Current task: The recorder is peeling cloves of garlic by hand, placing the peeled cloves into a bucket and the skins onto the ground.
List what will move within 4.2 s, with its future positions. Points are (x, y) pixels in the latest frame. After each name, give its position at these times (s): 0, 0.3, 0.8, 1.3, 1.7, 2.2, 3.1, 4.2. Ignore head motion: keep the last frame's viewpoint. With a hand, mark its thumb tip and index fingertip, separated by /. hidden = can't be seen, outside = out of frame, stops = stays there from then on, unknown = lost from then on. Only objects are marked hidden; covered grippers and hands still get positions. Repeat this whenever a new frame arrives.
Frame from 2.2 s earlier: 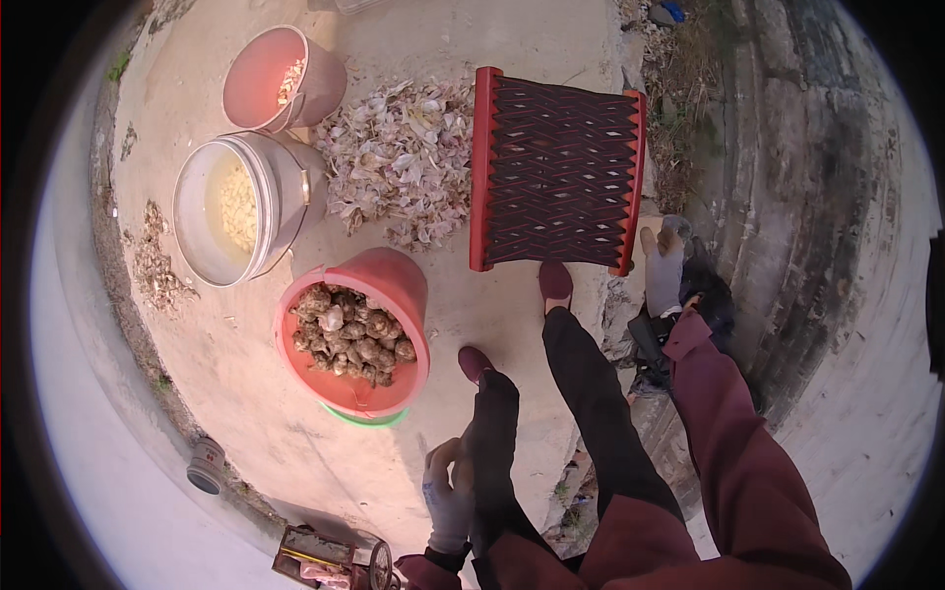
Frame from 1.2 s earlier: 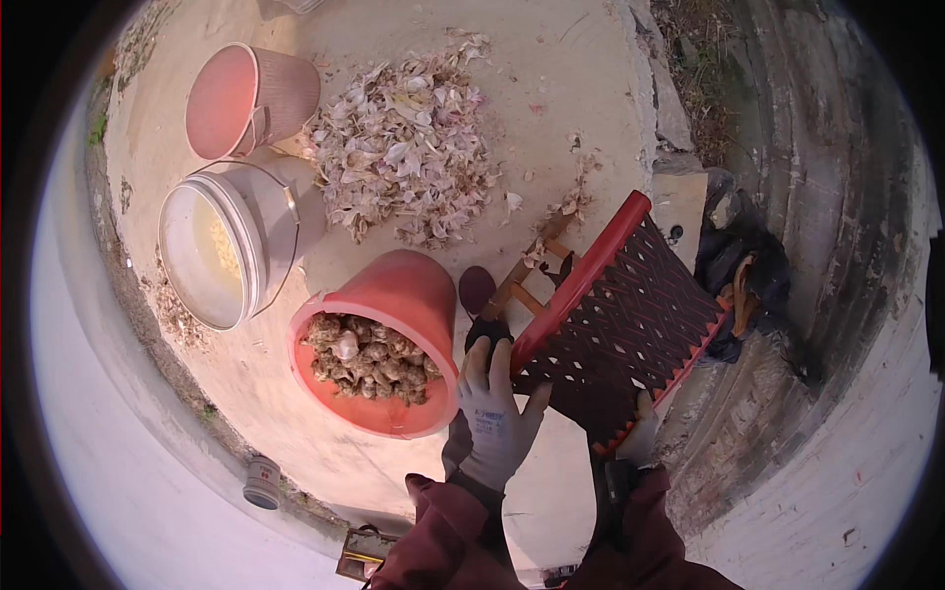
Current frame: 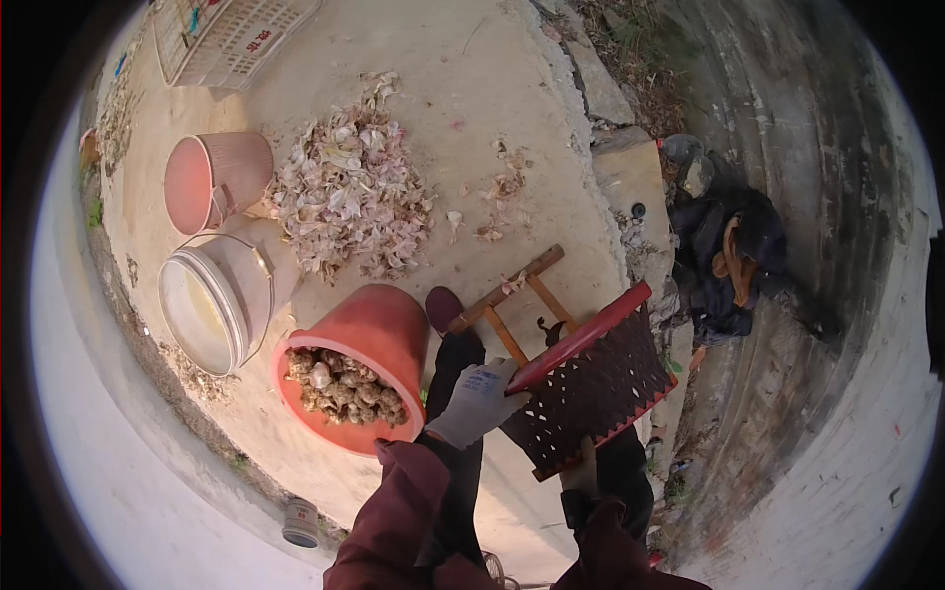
wooden folding stool with woven seat: (576, 369) (577, 381) (574, 397) (572, 397) (551, 401) (542, 394) (541, 380) (558, 316)
left hand: (529, 397)/(513, 378) (537, 408)/(528, 386) (519, 431)/(513, 409) (508, 417)/(503, 400) (522, 405)/(516, 382) (403, 339)/(387, 332) (382, 334)/(377, 342) (331, 292)/(331, 303)
right hand: (589, 433)/(580, 450) (581, 444)/(572, 455) (561, 456)/(553, 444) (541, 457)/(546, 450) (561, 405)/(557, 365) (534, 416)/(539, 388) (538, 422)/(553, 404) (536, 389)/(542, 370)

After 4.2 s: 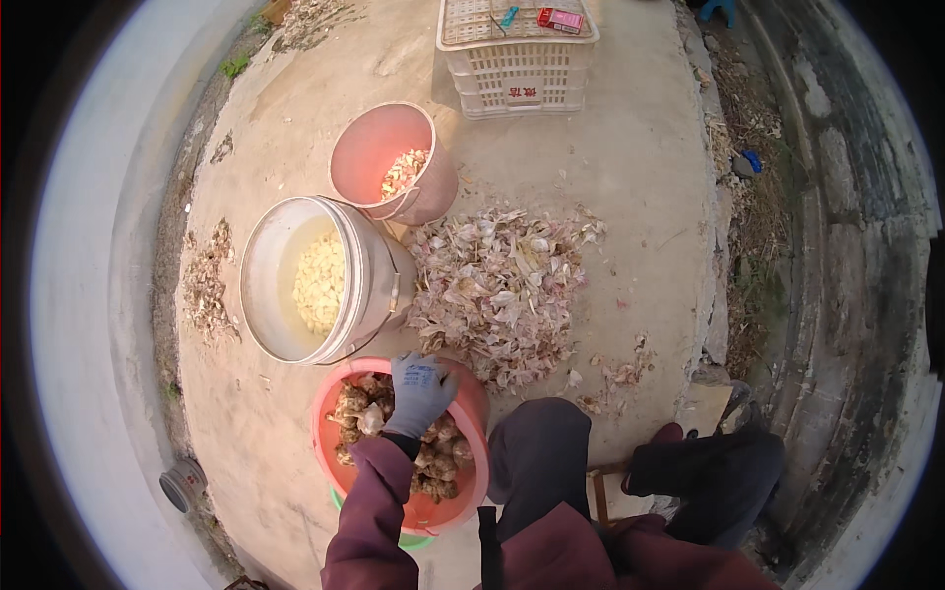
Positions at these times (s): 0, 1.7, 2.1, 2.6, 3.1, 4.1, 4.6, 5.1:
left hand: (454, 375)/(444, 383) (520, 562)/(496, 563) (528, 577)/(509, 583) (555, 582)/(545, 579) (507, 581)/(500, 572) (432, 452)/(425, 443) (428, 412)/(413, 381) (419, 397)/(412, 384)
right hand: (561, 543)/(568, 530) (688, 535)/(710, 520) (683, 507)/(696, 500) (694, 526)/(698, 519) (678, 563)/(686, 557) (659, 500)/(649, 485) (638, 469)/(628, 456) (653, 426)/(644, 409)

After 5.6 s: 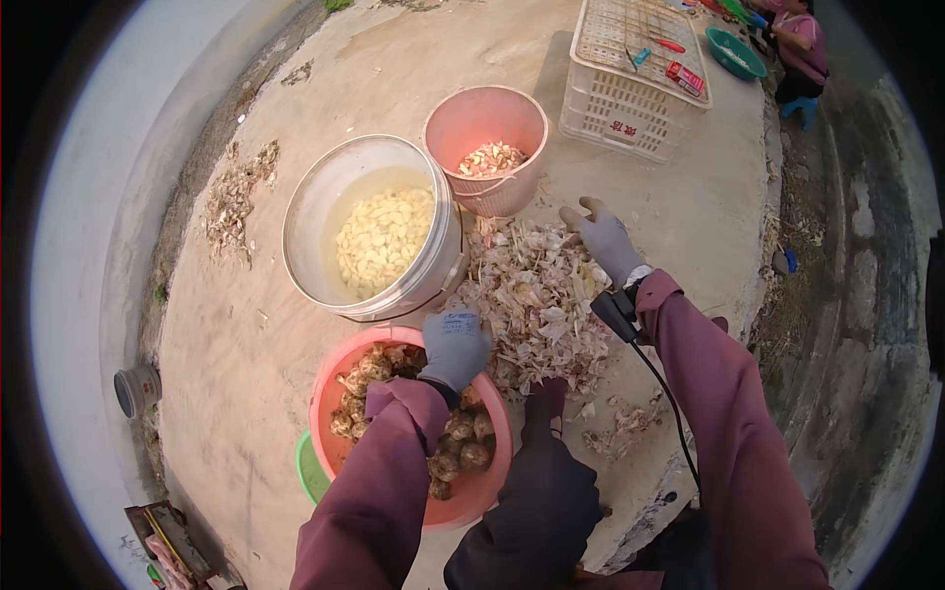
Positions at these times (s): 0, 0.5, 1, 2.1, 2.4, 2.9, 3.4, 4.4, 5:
small pink bucket: (487, 147) (486, 143) (667, 187) (717, 223) stops
white bucket of peeled garlic in water: (375, 227) (375, 227) (375, 227) (370, 228) (371, 228) (372, 230) (415, 213) (444, 216) (456, 183)
left hand: (488, 325)/(473, 322) (487, 334)/(473, 330) (484, 331)/(474, 328) (497, 330)/(486, 331) (499, 327)/(486, 325) (491, 324)/(480, 320) (485, 322)/(472, 317) (431, 318)/(414, 296) (511, 253)/(489, 255)
right hand: (564, 208)/(583, 205) (520, 169)/(525, 179) (696, 228)/(683, 232) (437, 190)/(454, 189) (440, 186)/(456, 188) (436, 182)/(441, 180) (483, 216)/(496, 221) (529, 223)/(553, 210) (535, 131)/(535, 128)

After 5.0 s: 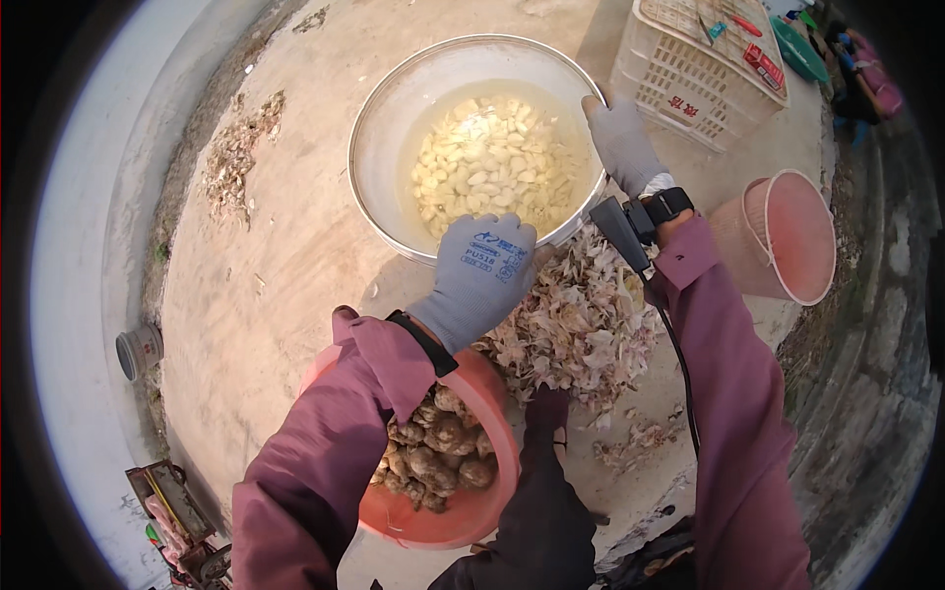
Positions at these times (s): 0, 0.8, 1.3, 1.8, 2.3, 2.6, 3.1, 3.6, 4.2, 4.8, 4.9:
white bucket of peeled garlic in water: (480, 150) (497, 157) (560, 162) (547, 176) (564, 195) stops
garlic bulb: hidden hidden hidden hidden hidden hidden hidden hidden hidden (713, 496) (777, 492)
left hand: (544, 252)/(515, 250) (592, 232)/(558, 233) (578, 281)/(546, 272) (590, 305)/(562, 302) (569, 357)/(558, 339) (393, 416)/(386, 405) (445, 401)/(448, 369) (443, 395)/(439, 367) (467, 352)/(440, 334) (719, 526)/(733, 452) (788, 521)/(800, 437)
right hand: (588, 94)/(586, 91) (606, 106)/(599, 90) (668, 175)/(682, 167) (663, 171)/(668, 163) (681, 275)/(671, 269) (669, 440)/(666, 434) (642, 546)/(636, 520) unknown

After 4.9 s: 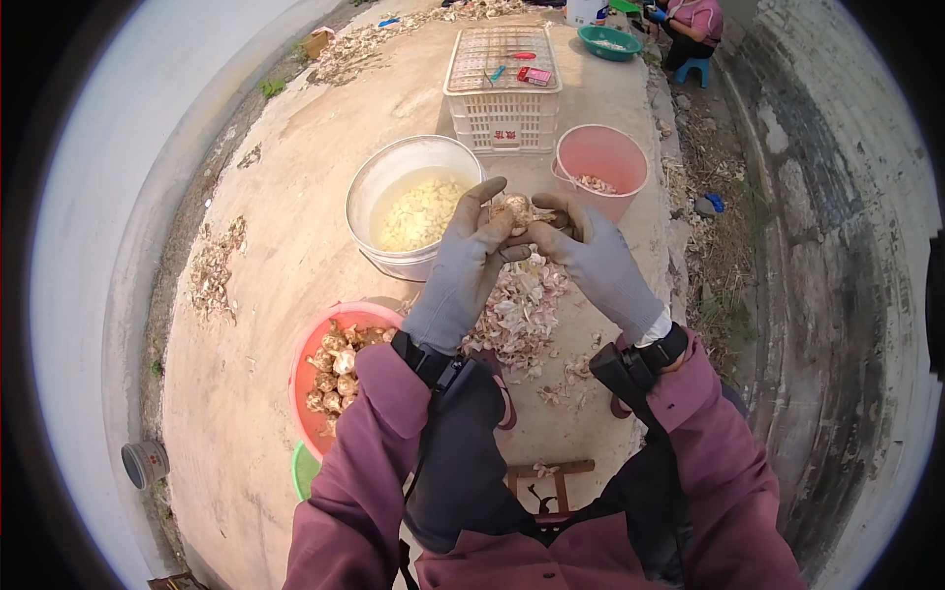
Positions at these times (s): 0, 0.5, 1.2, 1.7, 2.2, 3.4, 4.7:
garlic bulb: (511, 212) (555, 227) (580, 216) (561, 200) (588, 230) stops
left hand: (507, 205)/(509, 189) (562, 238)/(555, 211) (576, 213)/(573, 203) (555, 190)/(552, 185) (594, 235)/(592, 214) (589, 248)/(591, 201) (584, 247)/(588, 197)
right hand: (536, 227)/(539, 209) (577, 225)/(572, 217) (602, 206)/(592, 194) (595, 237)/(596, 233) (606, 221)/(601, 214) (594, 229)/(595, 216) (610, 233)/(610, 219)

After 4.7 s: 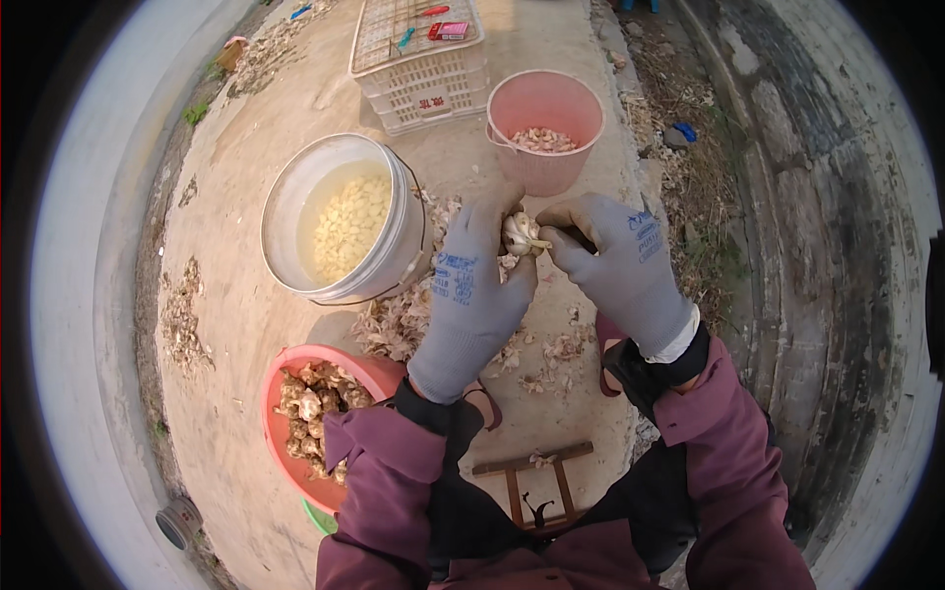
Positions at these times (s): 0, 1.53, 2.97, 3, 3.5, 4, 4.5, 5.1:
garlic bulb: (521, 235) (538, 224) (562, 279) (561, 275) (544, 246) (508, 226) (487, 224) (501, 232)
garlic clove: hidden hidden hidden hidden (569, 245) (552, 227) hidden hidden
left hand: (522, 256)/(516, 188) (537, 255)/(528, 182) (562, 295)/(571, 237) (561, 293)/(571, 236) (558, 272)/(553, 213) (528, 242)/(519, 197) (512, 241)/(507, 199) (494, 237)/(500, 196)
right hand: (553, 235)/(551, 213) (547, 222)/(531, 225) (567, 258)/(556, 279) (568, 257)/(556, 278) (578, 236)/(555, 252) (572, 207)/(540, 219) (551, 219)/(545, 220) (548, 216)/(518, 208)

